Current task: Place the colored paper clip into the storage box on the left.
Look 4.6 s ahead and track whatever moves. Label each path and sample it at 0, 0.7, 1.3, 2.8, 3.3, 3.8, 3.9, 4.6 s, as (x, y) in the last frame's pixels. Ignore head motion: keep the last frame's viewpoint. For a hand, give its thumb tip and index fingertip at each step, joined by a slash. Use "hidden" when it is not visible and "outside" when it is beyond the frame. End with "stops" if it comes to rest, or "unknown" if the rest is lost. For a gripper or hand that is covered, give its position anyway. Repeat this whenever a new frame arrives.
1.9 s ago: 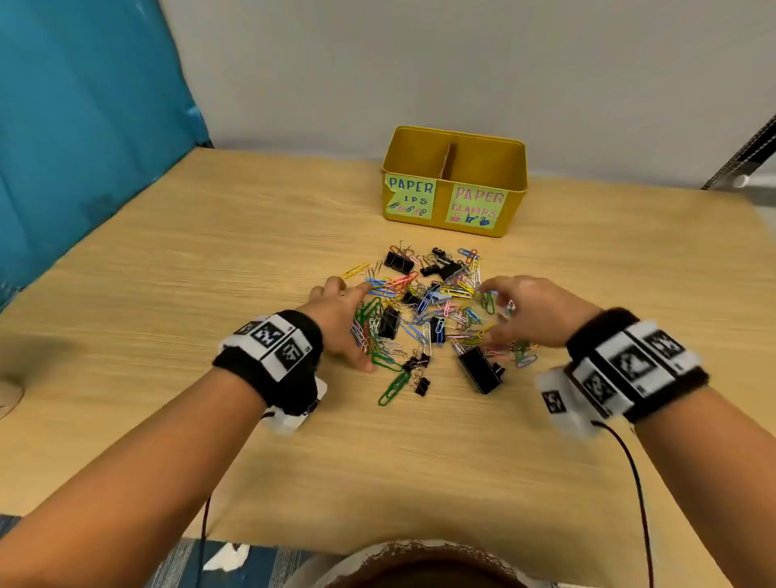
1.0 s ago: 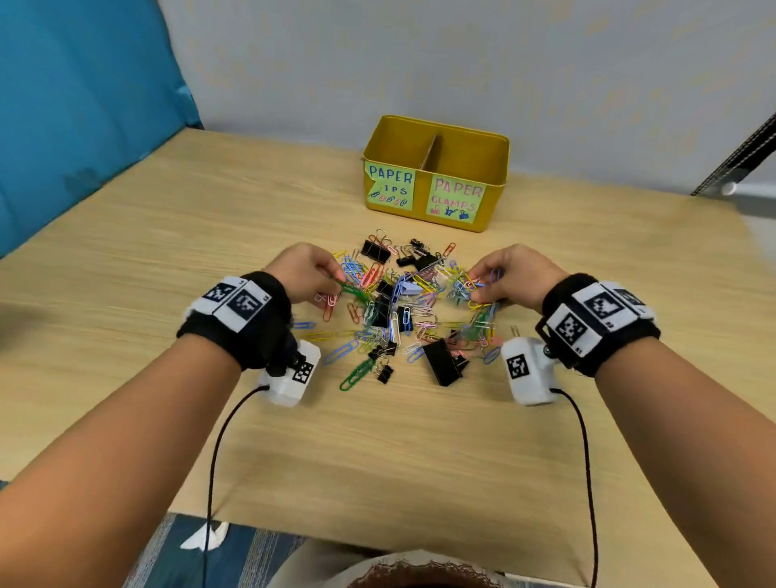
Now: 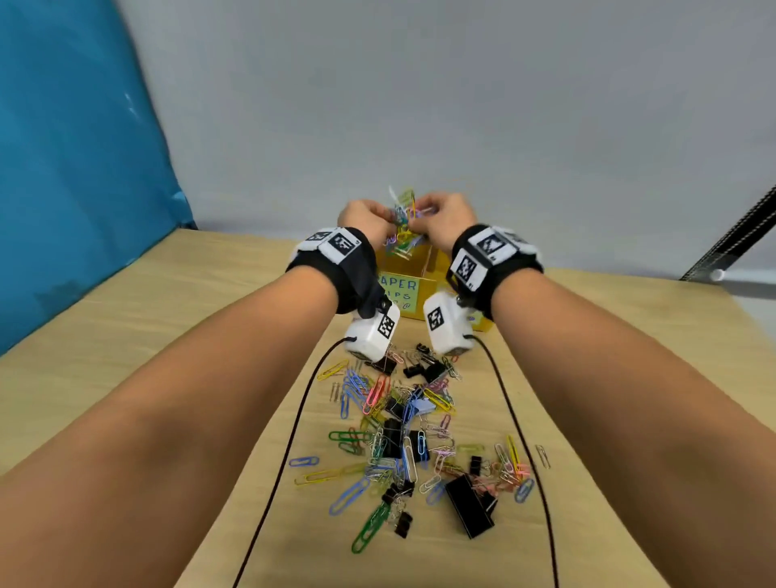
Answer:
light blue binder clip: (422, 405) (422, 405) (422, 405) (422, 405) (422, 405) (422, 405) (422, 405) (413, 378)
black binder clip: (382, 364) (382, 364) (382, 364) (426, 361) (477, 351) (486, 371) (482, 365) hidden
left hand: (394, 231)/(398, 222) (373, 283)/(370, 277) (373, 415)/(376, 371) (412, 402)/(399, 362) (433, 418)/(417, 378) (405, 436)/(406, 376) (415, 447)/(426, 373) (394, 366)/(406, 359)
right hand: (410, 223)/(411, 210) (397, 294)/(395, 296) (434, 358)/(409, 347) (434, 354)/(410, 349) (489, 351)/(468, 336) (504, 379)/(493, 359) (481, 408)/(474, 386) (456, 408)/(457, 381)

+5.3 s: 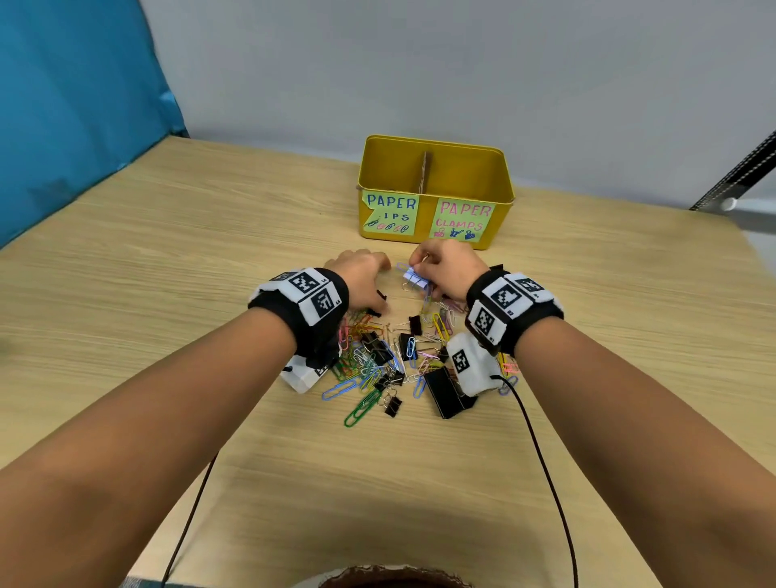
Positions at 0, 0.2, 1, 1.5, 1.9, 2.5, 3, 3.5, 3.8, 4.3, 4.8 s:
light blue binder clip: (416, 279) (412, 273) (380, 263) hidden hidden hidden hidden hidden hidden (358, 270) (355, 268)
black binder clip: (377, 302) (380, 314) (380, 314) (389, 283) (385, 287) (389, 287) (394, 289) (400, 280) (389, 274) (390, 289) (415, 294)
left hand: (392, 310)/(386, 267) (404, 275)/(402, 271) (385, 265)/(375, 241) (385, 267)/(383, 269) (371, 272)/(384, 272) (371, 272)/(379, 267) (367, 265)/(376, 255) (359, 263)/(369, 237) (366, 263)/(376, 243) (352, 256)/(357, 264) (358, 340)/(360, 293)
right hand: (418, 267)/(408, 267) (420, 268)/(405, 258) (432, 268)/(410, 264) (439, 285)/(413, 287) (387, 286)/(396, 278) (396, 275)/(405, 287) (401, 276)/(413, 289) (409, 261)/(420, 278) (395, 254)/(405, 270) (391, 269)/(401, 274) (430, 281)/(409, 268)

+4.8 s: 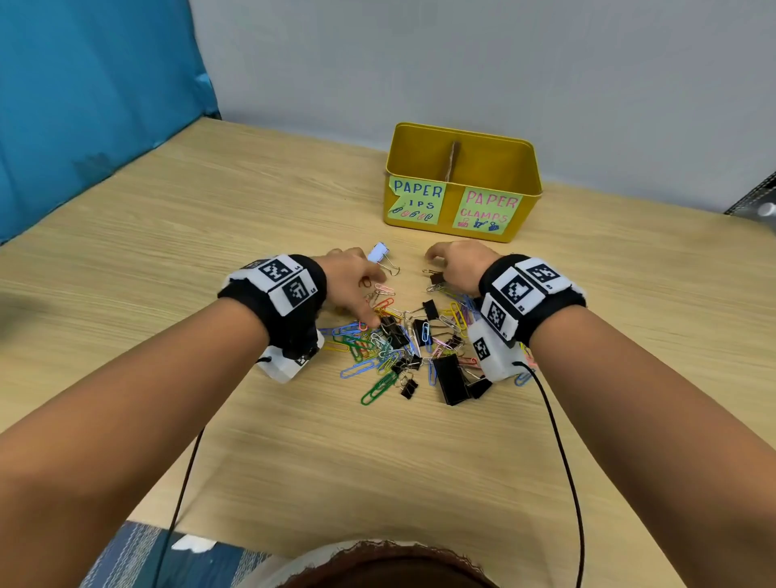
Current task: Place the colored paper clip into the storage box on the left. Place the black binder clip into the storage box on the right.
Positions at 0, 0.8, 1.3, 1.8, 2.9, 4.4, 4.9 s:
bunch of colored paper clips: (361, 337) (357, 301) (412, 190) hidden hidden hidden hidden
black binder clip: (438, 279) (448, 270) (458, 261) (458, 261) (458, 261) (514, 312) (471, 270)
left hand: (377, 323)/(380, 278) (345, 309)/(349, 302) (394, 205)/(397, 193) (405, 134)/(420, 128) (396, 251)/(407, 226) (455, 328)/(441, 309) (466, 333)/(460, 316)
right hand: (452, 270)/(430, 257) (381, 306)/(375, 293) (438, 169)/(437, 161) (440, 135)/(425, 135) (481, 252)/(469, 239) (522, 294)/(508, 304) (516, 284)/(495, 287)

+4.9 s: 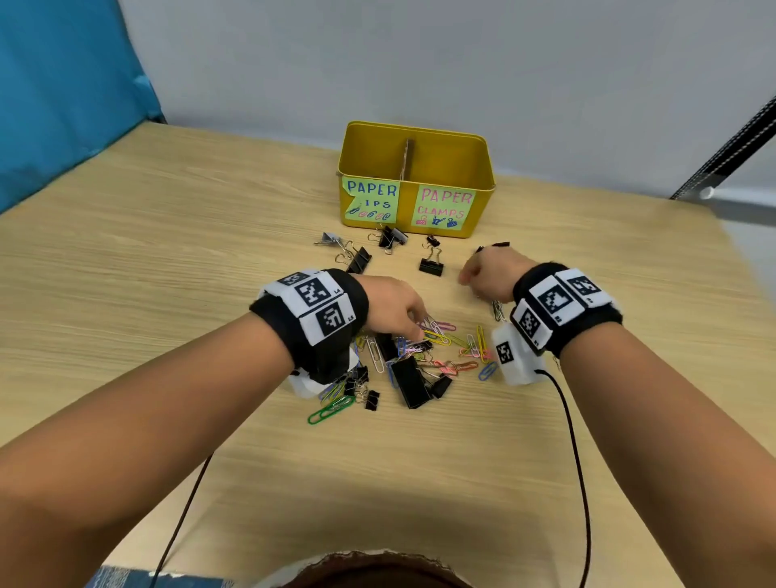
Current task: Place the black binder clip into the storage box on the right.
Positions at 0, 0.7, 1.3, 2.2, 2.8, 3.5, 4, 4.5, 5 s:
bunch of colored paper clips: hidden hidden hidden hidden hidden (369, 330) (358, 343) (376, 346) (376, 346)
left hand: (426, 332)/(423, 314) (454, 322)/(466, 277) (402, 338)/(428, 326) (399, 362)/(391, 343) (418, 423)/(417, 407) (324, 412)/(319, 384) (350, 370)/(345, 352) (403, 405)/(392, 384) (389, 384)/(408, 391)
right hand: (475, 279)/(456, 283) (507, 304)/(487, 314) (456, 332)/(436, 339) (450, 324)/(439, 321) (476, 370)/(443, 357) (353, 405)/(329, 391) (392, 364)/(372, 374) (440, 360)/(411, 379) (472, 354)/(443, 360)

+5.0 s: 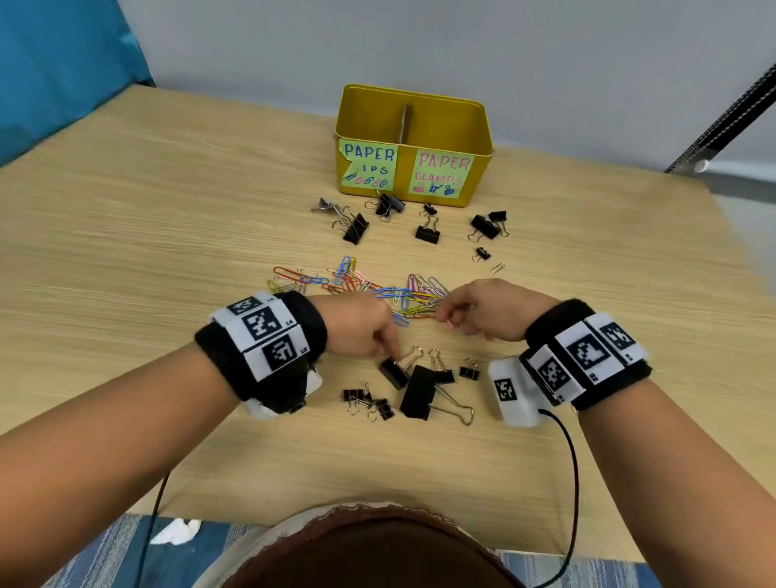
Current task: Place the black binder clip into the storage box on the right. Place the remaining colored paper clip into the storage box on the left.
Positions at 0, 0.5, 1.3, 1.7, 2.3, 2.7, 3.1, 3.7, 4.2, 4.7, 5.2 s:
bunch of colored paper clips: (390, 293) (397, 295) (382, 298) (382, 298) (382, 298) (388, 295) (391, 290) (389, 182) (374, 98) hidden hidden
left hand: (386, 345)/(405, 352) (364, 321)/(362, 297) (304, 333)/(318, 287) (296, 319)/(306, 281) (328, 319)/(345, 290) (368, 341)/(371, 264) (362, 298)/(373, 279) (353, 186)/(361, 174) (365, 95)/(373, 98) (341, 262)/(355, 256) (352, 340)/(350, 274)
right hand: (468, 316)/(439, 323) (462, 294)/(439, 300) (470, 314)/(474, 293) (500, 306)/(500, 298) (496, 319)/(489, 318) (412, 325)/(412, 251) (411, 292)/(406, 273) (418, 176)/(414, 167) (382, 91)/(379, 83) (397, 246)/(376, 251) (411, 333)/(411, 273)

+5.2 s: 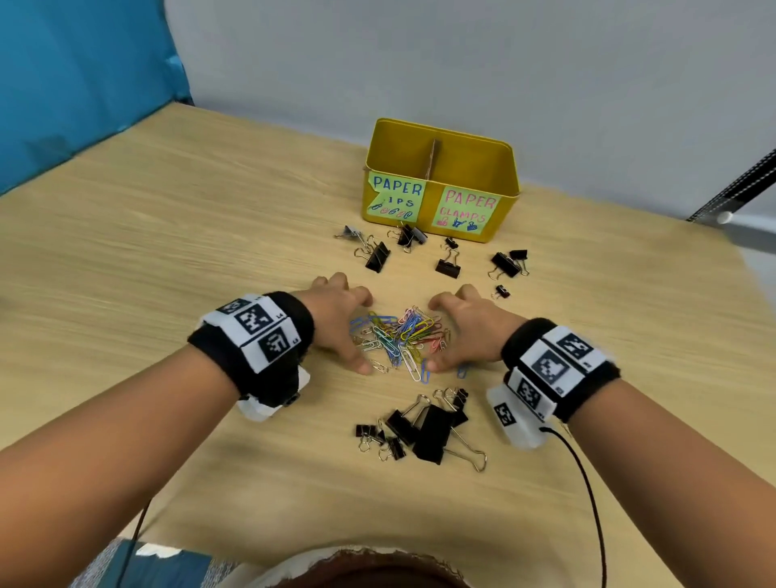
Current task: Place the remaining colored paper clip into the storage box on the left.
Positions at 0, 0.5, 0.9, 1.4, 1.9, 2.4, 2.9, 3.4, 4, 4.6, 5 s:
bunch of colored paper clips: (401, 335) (405, 309) (412, 237) (412, 119) hidden hidden hidden hidden hidden hidden hidden
bunch of colored paper clips: hidden hidden (391, 329) (391, 329) (391, 329) (394, 341) (390, 334) (394, 333) (400, 228) hidden hidden
left hand: (368, 372)/(369, 303) (384, 319)/(383, 306) (382, 255)/(384, 244) (403, 123)/(401, 123) (387, 245)/(392, 249) (361, 338)/(383, 304) (368, 355)/(386, 309) (379, 331)/(382, 317) (388, 243)/(400, 231) (393, 149)/(395, 135) (386, 352)/(386, 313)
right hand: (427, 369)/(430, 306) (413, 319)/(407, 311) (424, 246)/(414, 242) (412, 121)/(415, 115) (412, 223)/(402, 231) (428, 341)/(412, 312) (409, 348)/(408, 317) (397, 345)/(390, 316) (421, 235)/(417, 222) (427, 138)/(403, 133) (407, 311)/(394, 310)

